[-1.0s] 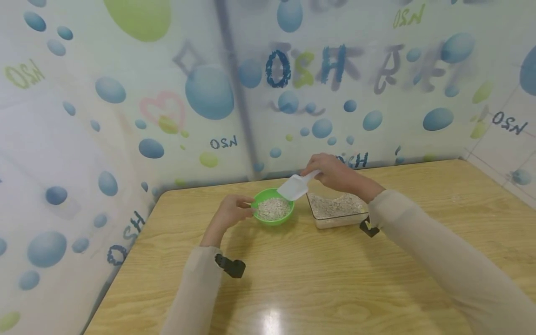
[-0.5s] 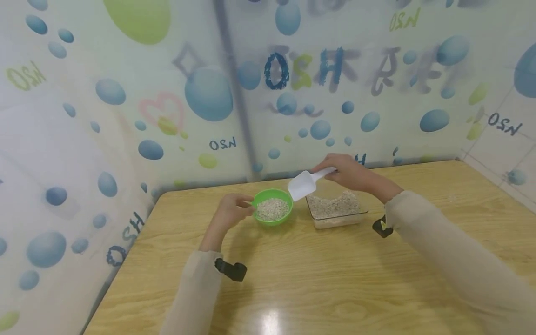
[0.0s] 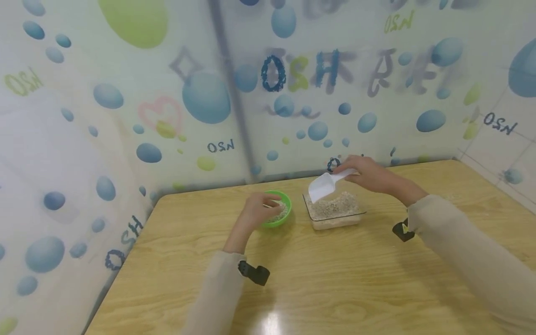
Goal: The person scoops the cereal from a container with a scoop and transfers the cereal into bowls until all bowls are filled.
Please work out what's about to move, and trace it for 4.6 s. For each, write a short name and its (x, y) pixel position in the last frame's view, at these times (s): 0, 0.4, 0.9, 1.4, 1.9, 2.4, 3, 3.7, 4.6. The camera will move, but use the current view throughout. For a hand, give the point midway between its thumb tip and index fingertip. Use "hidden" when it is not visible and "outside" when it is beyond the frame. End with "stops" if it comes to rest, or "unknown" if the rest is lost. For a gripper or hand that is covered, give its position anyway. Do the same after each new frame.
white plastic scoop: (327, 185) (340, 192) (347, 194) (341, 196) (335, 200) (331, 200) (330, 200) (333, 197) (321, 190)
left hand: (278, 204) (298, 208) (307, 211) (308, 211) (308, 211) (308, 211) (308, 211) (309, 212) (290, 204)
right hand: (336, 176) (347, 183) (353, 185) (347, 187) (343, 192) (338, 193) (338, 194) (344, 191) (335, 184)

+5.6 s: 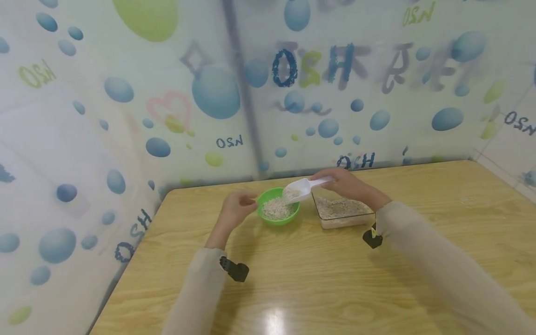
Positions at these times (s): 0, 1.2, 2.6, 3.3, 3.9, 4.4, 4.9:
white plastic scoop: (302, 189) (293, 189) (305, 183) (346, 186) (358, 194) (357, 198) (353, 201)
left hand: (253, 200) (256, 206) (254, 203) (295, 201) (315, 209) stops
right hand: (312, 182) (299, 179) (314, 174) (353, 175) (366, 182) (364, 188) (360, 193)

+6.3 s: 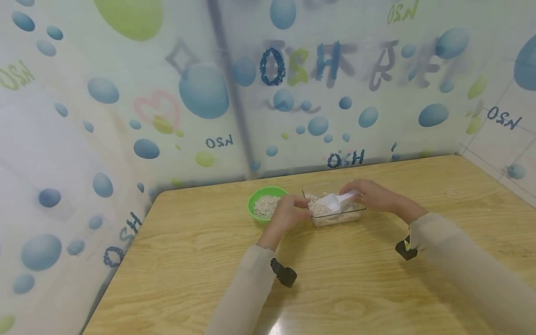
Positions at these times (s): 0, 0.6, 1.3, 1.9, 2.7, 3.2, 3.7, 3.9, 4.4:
white plastic scoop: (333, 202) (335, 201) (335, 194) (321, 184) (292, 188) (276, 195) (271, 199) (273, 200) (283, 196)
left hand: (308, 208) (308, 208) (307, 207) (284, 197) (244, 197) (244, 203) stops
right hand: (341, 196) (344, 194) (349, 188) (335, 177) (303, 179) (286, 185) (280, 189) (282, 190) (288, 186)

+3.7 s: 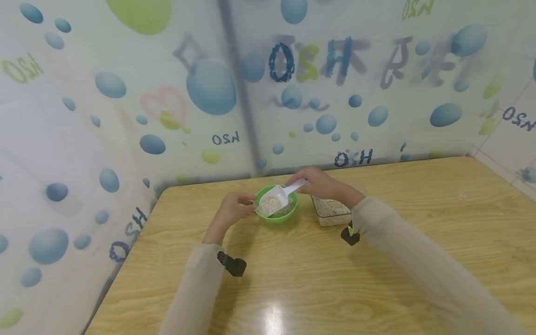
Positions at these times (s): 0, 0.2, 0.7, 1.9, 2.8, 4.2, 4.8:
white plastic scoop: (277, 198) (279, 198) (290, 195) (301, 187) (311, 181) (349, 201) (339, 201)
left hand: (252, 202) (251, 202) (252, 203) (251, 203) (252, 202) (314, 205) (315, 205)
right hand: (287, 188) (289, 188) (295, 186) (309, 178) (321, 173) (357, 193) (349, 195)

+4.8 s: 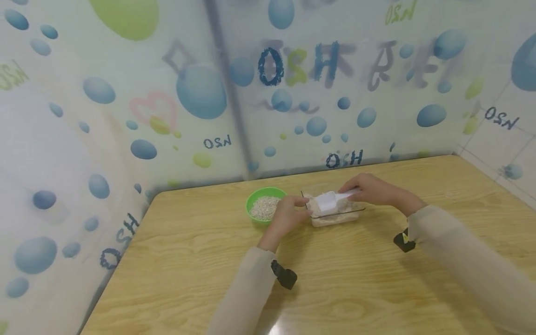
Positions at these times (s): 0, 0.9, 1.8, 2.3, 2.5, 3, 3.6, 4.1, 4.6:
white plastic scoop: (330, 202) (329, 198) (333, 189) (321, 186) (316, 185) (304, 185) (294, 183) (287, 183) (287, 182)
left hand: (307, 206) (307, 206) (304, 206) (287, 197) (277, 196) (250, 195) (243, 202) stops
right hand: (339, 195) (339, 191) (346, 185) (335, 180) (329, 179) (316, 179) (305, 177) (295, 175) (295, 172)

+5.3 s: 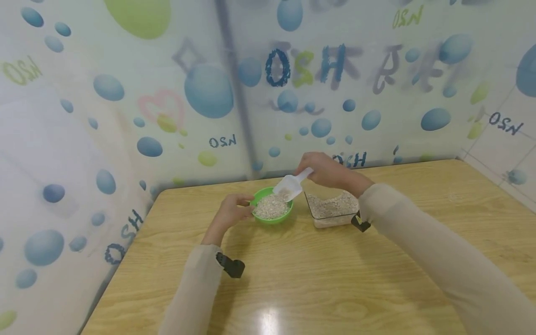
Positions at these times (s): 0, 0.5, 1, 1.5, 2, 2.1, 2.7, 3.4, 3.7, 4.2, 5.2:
white plastic scoop: (291, 186) (288, 183) (300, 181) (330, 183) (346, 186) (348, 185) (359, 185) (354, 195) (353, 197) (343, 201) (332, 201)
left hand: (249, 203) (249, 202) (246, 199) (273, 199) (302, 203) (304, 204) (310, 207) stops
right hand: (298, 176) (296, 174) (308, 172) (339, 175) (354, 177) (355, 176) (362, 173) (357, 184) (355, 187) (347, 192) (338, 193)

